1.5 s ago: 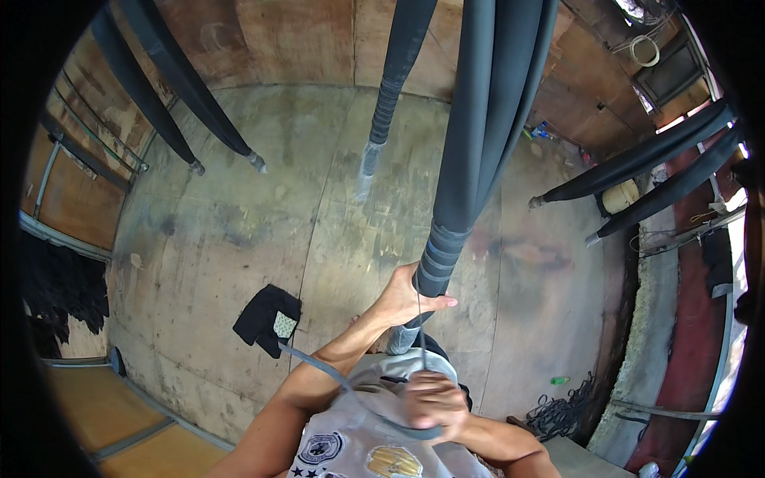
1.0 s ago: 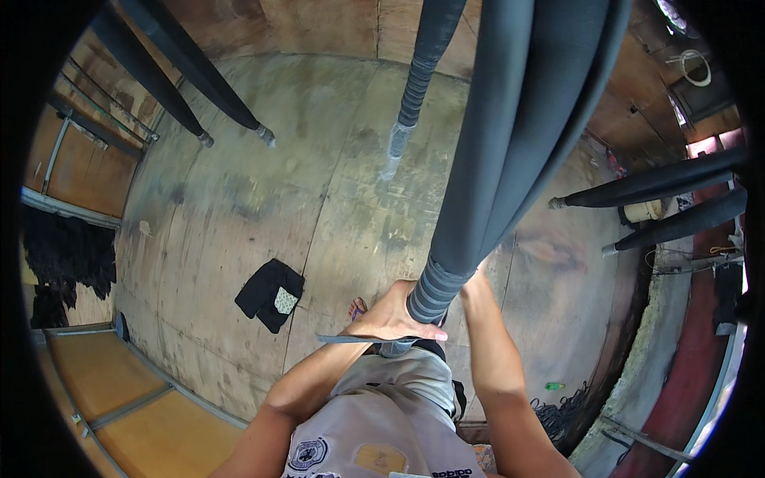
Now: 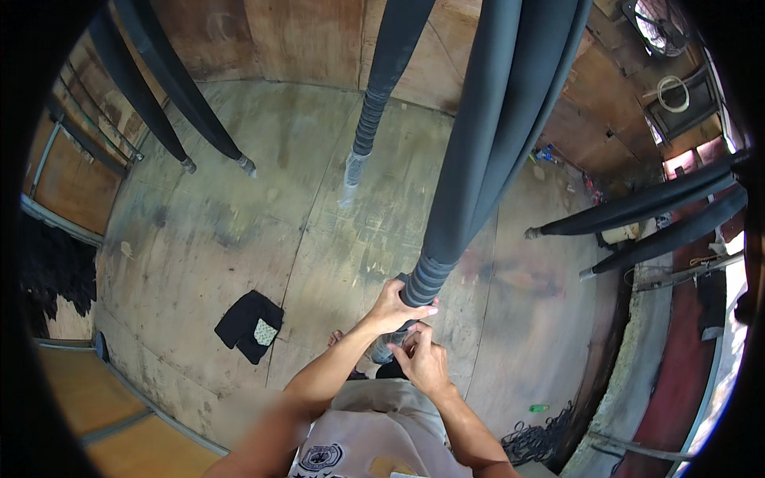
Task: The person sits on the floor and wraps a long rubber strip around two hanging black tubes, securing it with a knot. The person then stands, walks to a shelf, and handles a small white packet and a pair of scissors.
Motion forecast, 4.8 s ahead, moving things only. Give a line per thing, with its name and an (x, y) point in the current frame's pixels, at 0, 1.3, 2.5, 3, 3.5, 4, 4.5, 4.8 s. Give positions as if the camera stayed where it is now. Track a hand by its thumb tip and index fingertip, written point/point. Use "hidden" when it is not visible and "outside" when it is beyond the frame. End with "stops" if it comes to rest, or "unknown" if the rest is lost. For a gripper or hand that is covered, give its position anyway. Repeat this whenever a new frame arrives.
black rubber strip: (412, 299) (417, 200) (428, 186) (416, 166) (427, 160) (399, 206) (426, 249) (443, 188)
black tube with plastic-wrapped tip: (438, 256) (458, 142) (443, 160) (445, 161) (458, 131) (448, 139) (433, 142) (438, 153)
left hand: (433, 312)/(432, 293) (463, 203)/(448, 177) (441, 220)/(440, 200) (443, 208)/(440, 193) (455, 180)/(442, 171) (441, 198)/(425, 182) (427, 202)/(419, 194) (433, 216)/(425, 208)
right hand: (399, 345)/(411, 330) (368, 237)/(364, 230) (438, 152)/(421, 152) (440, 173)/(434, 158) (403, 184)/(404, 172) (339, 227)/(349, 223) (461, 291)/(447, 280) (510, 193)/(493, 205)

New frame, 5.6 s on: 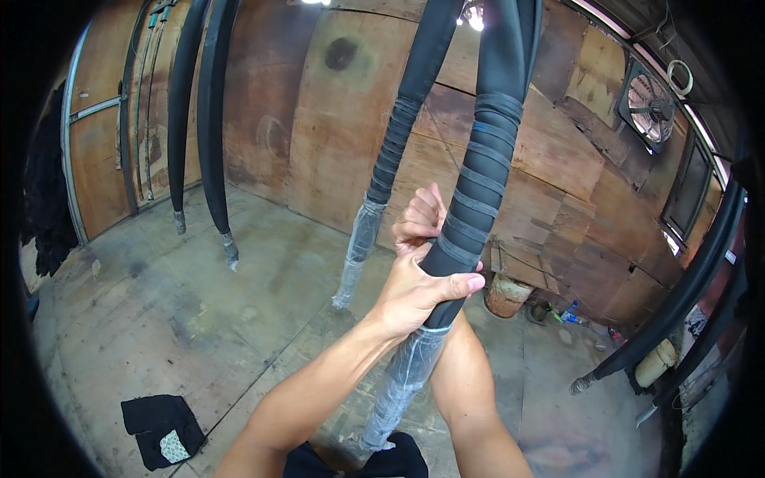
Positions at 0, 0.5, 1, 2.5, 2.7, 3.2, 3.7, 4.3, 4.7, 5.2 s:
black rubber strip: (452, 249) (450, 228) (433, 222) (438, 273) (441, 275) (443, 261) (429, 254) (433, 276) (475, 302) (416, 296)
black tube with plastic-wrapped tip: (493, 137) (494, 148) (485, 145) (505, 136) (505, 136) (508, 145) (497, 148) (469, 142) (483, 137) (496, 132)
left hand: (477, 283)/(469, 255) (486, 252)/(468, 244) (478, 242)/(456, 235) (480, 328)/(472, 290) (470, 327)/(474, 281) (484, 292)/(473, 276) (482, 269)/(454, 245) (446, 267)/(431, 244) (451, 306)/(442, 296) (446, 347)/(460, 297)
right hand: (478, 214)/(446, 206) (503, 268)/(495, 287) (389, 270)/(396, 261) (441, 209)/(433, 232) (464, 250)/(430, 244) (527, 265)/(528, 243) (373, 281)/(380, 274) (543, 375)/(519, 388) (569, 286)/(554, 307) (404, 220)/(403, 253)

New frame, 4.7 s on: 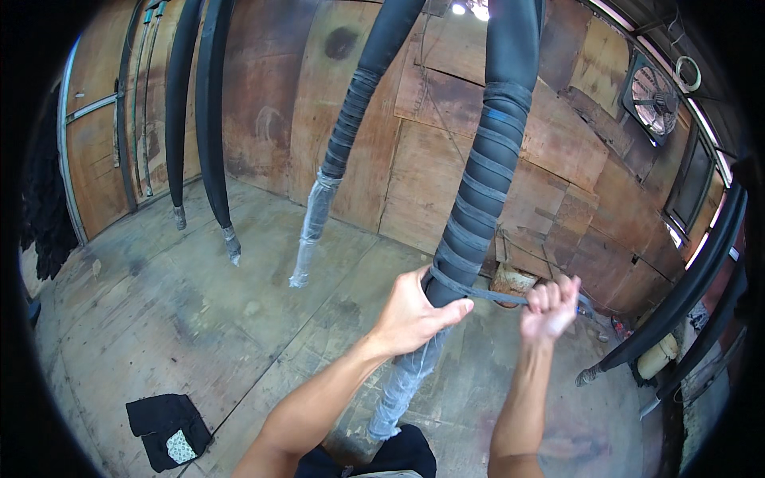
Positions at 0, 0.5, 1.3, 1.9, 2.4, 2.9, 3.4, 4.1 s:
black rubber strip: (488, 295) (431, 291) (465, 276) (469, 317) (443, 322) (433, 285) (463, 261) (457, 246)
black tube with plastic-wrapped tip: (501, 127) (518, 122) (528, 144) (481, 131) (516, 121) (501, 128) (508, 140) (500, 138)
left hand: (469, 302)/(459, 291) (469, 346)/(478, 292) (505, 289)/(479, 262) (448, 289)/(437, 278) (468, 365)/(471, 328) (457, 313)/(453, 289) (483, 299)/(468, 279) (473, 282)/(454, 258)
right hand: (581, 280)/(567, 301) (418, 212)/(418, 246) (419, 311)/(417, 287) (600, 380)/(550, 393) (472, 225)/(466, 246) (442, 268)/(433, 285) (375, 301)/(410, 274) (377, 282)/(417, 275)

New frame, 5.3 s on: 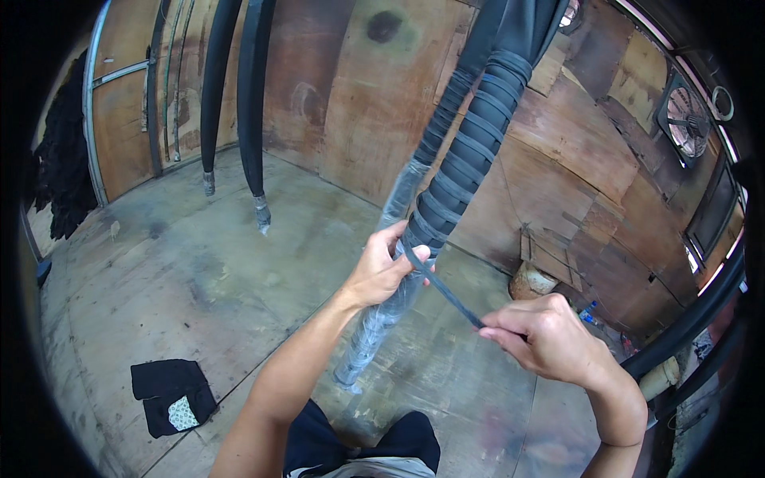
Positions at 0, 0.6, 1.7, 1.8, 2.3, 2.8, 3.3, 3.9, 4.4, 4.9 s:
black rubber strip: (440, 287) (398, 263) (472, 270) (470, 268) (468, 272) (473, 273) (477, 279) (482, 278) (483, 276) (483, 267)
black tube with plastic-wrapped tip: (496, 102) (497, 81) (541, 121) (541, 119) (541, 120) (537, 121) (544, 121) (549, 122) stops
left hand: (432, 251)/(433, 234) (398, 251)/(424, 268) (482, 270)/(473, 259) (482, 270)/(470, 259) (486, 274)/(472, 252) (483, 270)/(473, 260) (488, 273)/(474, 269) (486, 286)/(478, 264) (484, 289)/(479, 257) (490, 289)/(473, 248)
right hand: (490, 337)/(490, 327) (419, 238)/(409, 225) (437, 243)/(449, 226) (432, 239)/(442, 222) (496, 274)/(511, 277) (478, 294)/(494, 286) (496, 287)/(505, 288) (509, 286)/(518, 288) (499, 292)/(509, 291) (503, 281)/(510, 257)

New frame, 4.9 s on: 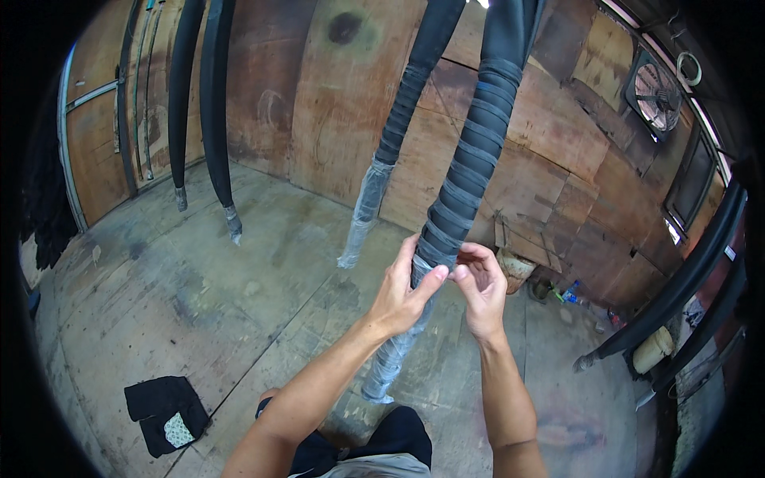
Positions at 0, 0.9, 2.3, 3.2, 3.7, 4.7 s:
black rubber strip: (438, 252) (509, 218) (445, 201) (482, 211) (483, 213) (501, 208)
black tube with plastic-wrapped tip: (493, 105) (532, 134) (477, 113) (507, 125) (515, 122) (530, 188)
black tube with plastic-wrapped tip: (410, 88) (410, 88) (411, 84) (366, 74) stops
left hand: (446, 274)/(427, 235) (356, 207)/(324, 178) (390, 233)/(374, 221) (339, 263)/(304, 236) (295, 405)/(276, 384) (312, 451)/(293, 425)
right hand: (459, 264)/(467, 240) (487, 236)/(496, 230) (423, 216)/(429, 219) (455, 235)/(462, 235) (454, 240)/(463, 239) (483, 244)/(492, 246)

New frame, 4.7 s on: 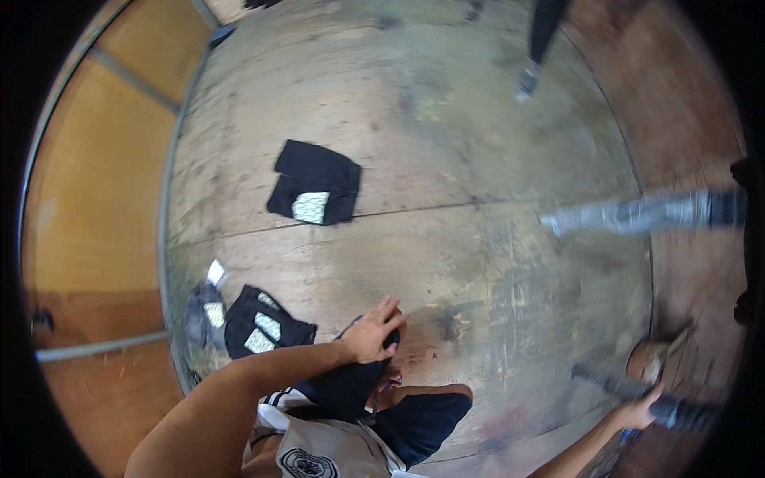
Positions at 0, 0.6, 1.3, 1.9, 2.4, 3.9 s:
black rubber strip: (686, 416) (696, 270) hidden hidden hidden hidden
left hand: (391, 348)/(405, 317) outside/(338, 464) outside outside outside outside
right hand: (659, 387)/(659, 392) (532, 439)/(534, 439) (388, 443)/(399, 437) (236, 462)/(245, 455) (200, 390)/(208, 388) (179, 443)/(189, 432)

